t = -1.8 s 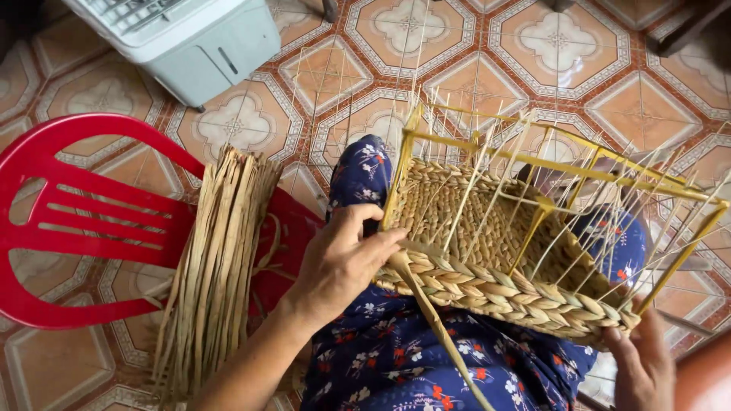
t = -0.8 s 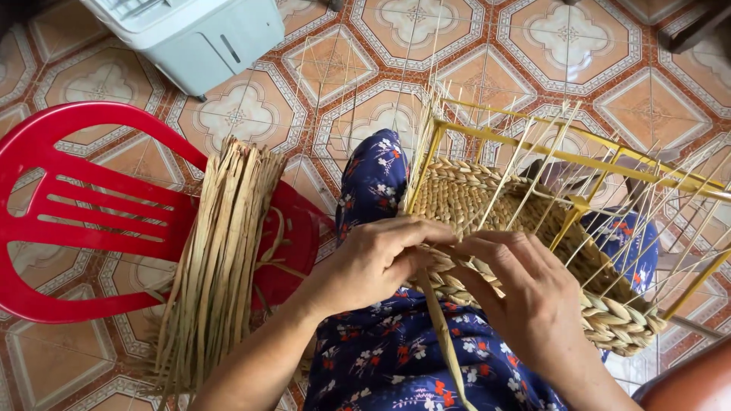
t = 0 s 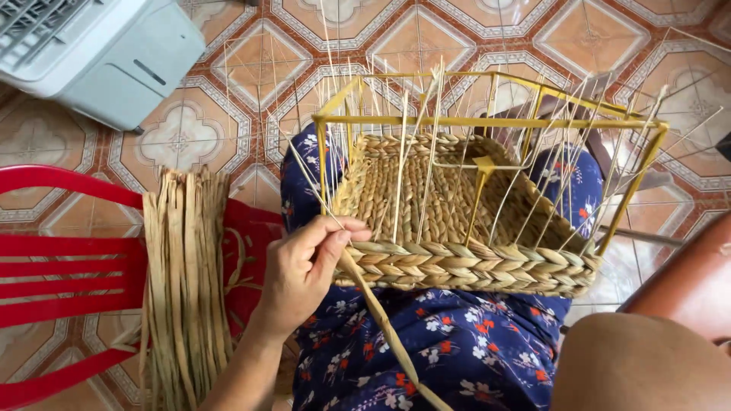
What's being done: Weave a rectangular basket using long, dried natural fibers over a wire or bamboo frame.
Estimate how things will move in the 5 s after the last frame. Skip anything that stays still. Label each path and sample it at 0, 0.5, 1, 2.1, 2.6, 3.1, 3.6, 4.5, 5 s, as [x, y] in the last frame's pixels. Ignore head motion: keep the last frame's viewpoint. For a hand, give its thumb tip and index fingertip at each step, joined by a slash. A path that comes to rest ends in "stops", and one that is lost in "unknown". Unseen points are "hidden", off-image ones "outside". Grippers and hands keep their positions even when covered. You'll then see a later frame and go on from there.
woven basket with yellow wire frame: [468, 194] [464, 204] [433, 211] [452, 201] [450, 197] [470, 215] [470, 215] [470, 215] [472, 203]
narrow dried fiber strand: [388, 331] [393, 322] [378, 316] [378, 328] [378, 328] [378, 328] [378, 328] [378, 328] [386, 327]
wide dried fiber strand: hidden hidden hidden [191, 213] [182, 204] [441, 236] [388, 312] [480, 277] [525, 274]
left hand: [348, 228]/[360, 226] [359, 226]/[370, 223] [359, 228]/[369, 219] [209, 253]/[196, 250] [190, 245]/[184, 243] [349, 293]/[359, 291] [344, 303]/[383, 256] [361, 290]/[368, 299] [340, 251]/[340, 237]

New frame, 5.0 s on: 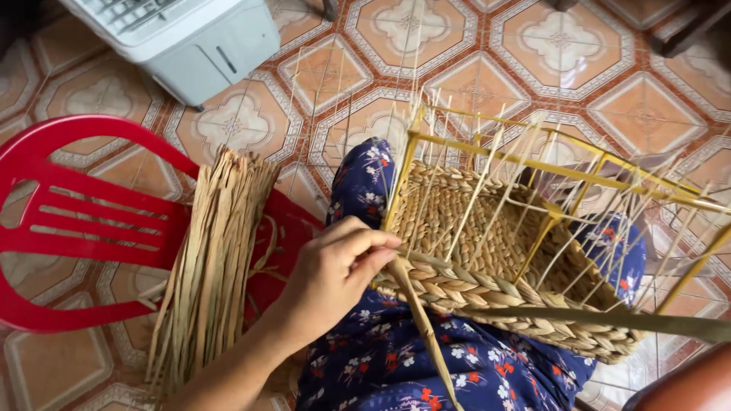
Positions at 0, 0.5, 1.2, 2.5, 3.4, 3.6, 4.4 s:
narrow dried fiber strand: [427, 333] [429, 332] [427, 340] [648, 317] [662, 325] [665, 327] hidden
wide dried fiber strand: [572, 311] [656, 319] [591, 310] [613, 340] [606, 350] [623, 344] [581, 289]
left hand: [393, 255]/[395, 242] [412, 252]/[406, 245] [407, 274]/[403, 270] [426, 259]/[421, 254] [442, 244]/[434, 239] [442, 255]/[439, 256] [437, 261]/[436, 255]

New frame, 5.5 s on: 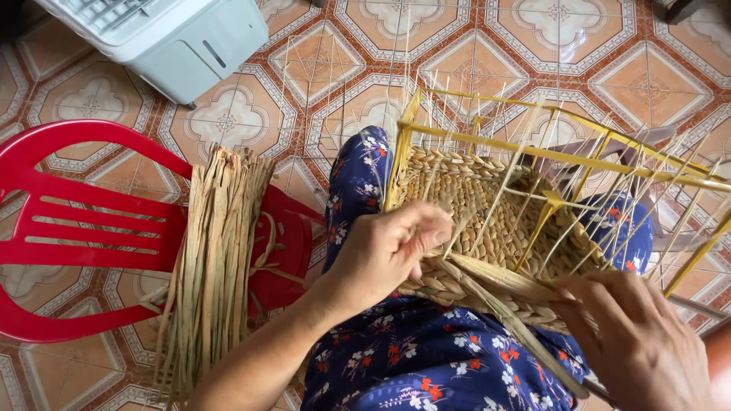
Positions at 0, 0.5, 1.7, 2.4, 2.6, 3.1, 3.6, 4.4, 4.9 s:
narrow dried fiber strand: [514, 325] [550, 275] [529, 281] [505, 287] [522, 324] [522, 324] [522, 324] [515, 245] [562, 247]
wide dried fiber strand: [508, 280] [504, 294] [522, 327] [602, 252] [596, 292] [545, 278] [529, 282] [533, 290] [554, 329]
left hand: [441, 233]/[447, 225] [467, 275]/[469, 253] [435, 235]/[432, 222] [483, 263]/[477, 255] [476, 272]/[477, 258] [509, 266]/[523, 244] [484, 236]/[470, 210] [504, 263]/[493, 261] [516, 267]/[516, 267]
right hand: [560, 313]/[565, 297] [556, 294]/[535, 266] [566, 321]/[583, 297] [521, 296]/[521, 262] [519, 265]/[514, 250] [562, 302]/[579, 258] [593, 333]/[608, 308] [546, 258]/[559, 241] [583, 290]/[589, 276]

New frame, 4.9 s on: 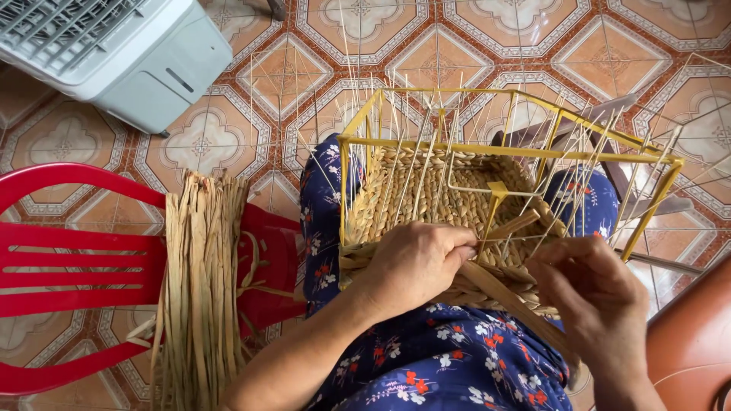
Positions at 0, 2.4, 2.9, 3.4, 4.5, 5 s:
narrow dried fiber strand: [512, 226] hidden [509, 258] [509, 258] hidden hidden
wide dried fiber strand: [514, 306] [508, 301] [508, 301] [517, 298] [490, 286] [514, 300]
long dried fiber strand: hidden [277, 233] [605, 319] [693, 342] [660, 328] [554, 288]
left hand: [471, 251]/[472, 251] [262, 272]/[282, 265] [455, 298]/[459, 285] [468, 243]/[455, 253] [465, 247]/[459, 256] [483, 277]/[506, 245]
right hand: [536, 264]/[541, 250] [575, 312]/[564, 280] unknown

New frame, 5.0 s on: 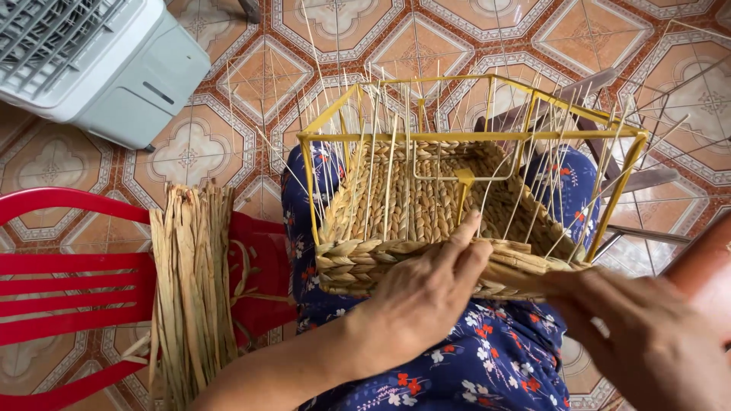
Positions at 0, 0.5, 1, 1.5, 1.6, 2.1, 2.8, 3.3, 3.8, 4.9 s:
woven basket with yellow wire frame: [457, 194] [452, 199] [444, 189] [448, 190] [446, 191] [451, 196] [448, 192] [438, 193] stops
wide dried fiber strand: [495, 297] [523, 314] [517, 327] [517, 327] [517, 327] [562, 266] [613, 307] [553, 251] [562, 267] [525, 254]
long dried fiber strand: [537, 280] [573, 300] [526, 251] [532, 258] [593, 273] [697, 291] [582, 321] [582, 321] [582, 321] hidden
left hand: [466, 272]/[485, 239] [457, 258]/[462, 247] [464, 239]/[471, 236] [476, 241]/[483, 225] [478, 237]/[479, 227] [497, 260]/[487, 255] [473, 263]/[484, 246] [492, 247]/[497, 243] [465, 248]/[458, 237] [509, 265]/[508, 253]
right hand: [557, 311]/[554, 288] [483, 266]/[480, 238] [551, 295]/[553, 244] [537, 308]/[570, 276] [494, 325]/[525, 275] [520, 292]/[522, 268] [539, 238]/[542, 227] [564, 289]/[575, 247] [598, 287]/[611, 272] [539, 263]/[543, 251]

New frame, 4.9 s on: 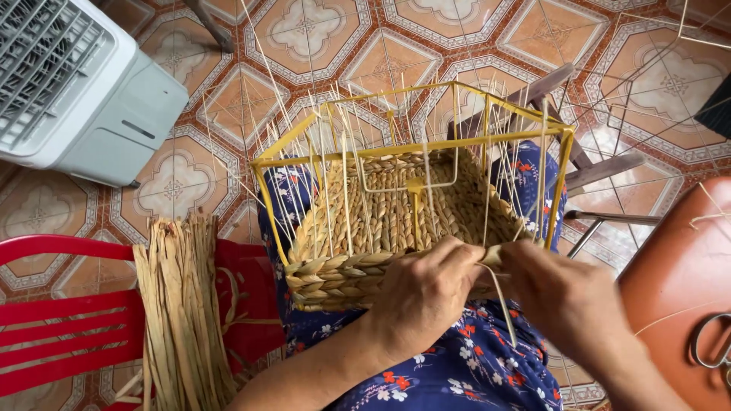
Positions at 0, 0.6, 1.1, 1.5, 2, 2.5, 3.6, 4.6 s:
wide dried fiber strand: [497, 256] [524, 297] [524, 297] [524, 297] [524, 297] [536, 253] [540, 252] [559, 264]
long dried fiber strand: hidden [612, 284] [602, 261] [565, 263] [588, 248] [581, 250] [579, 320] [564, 250]
left hand: [481, 268]/[479, 257] [461, 265]/[470, 249] [476, 254]/[471, 246] [503, 253]/[501, 243] [455, 247]/[448, 237] [508, 267]/[499, 252] [505, 242]/[507, 245] [519, 264]/[517, 250]
right hand: [513, 263]/[515, 251] [518, 249]/[512, 230] [578, 261]/[558, 263] [560, 282]/[565, 249] [576, 287]/[582, 266] [584, 291]/[581, 265] [575, 266]/[575, 245] [580, 286]/[587, 263]

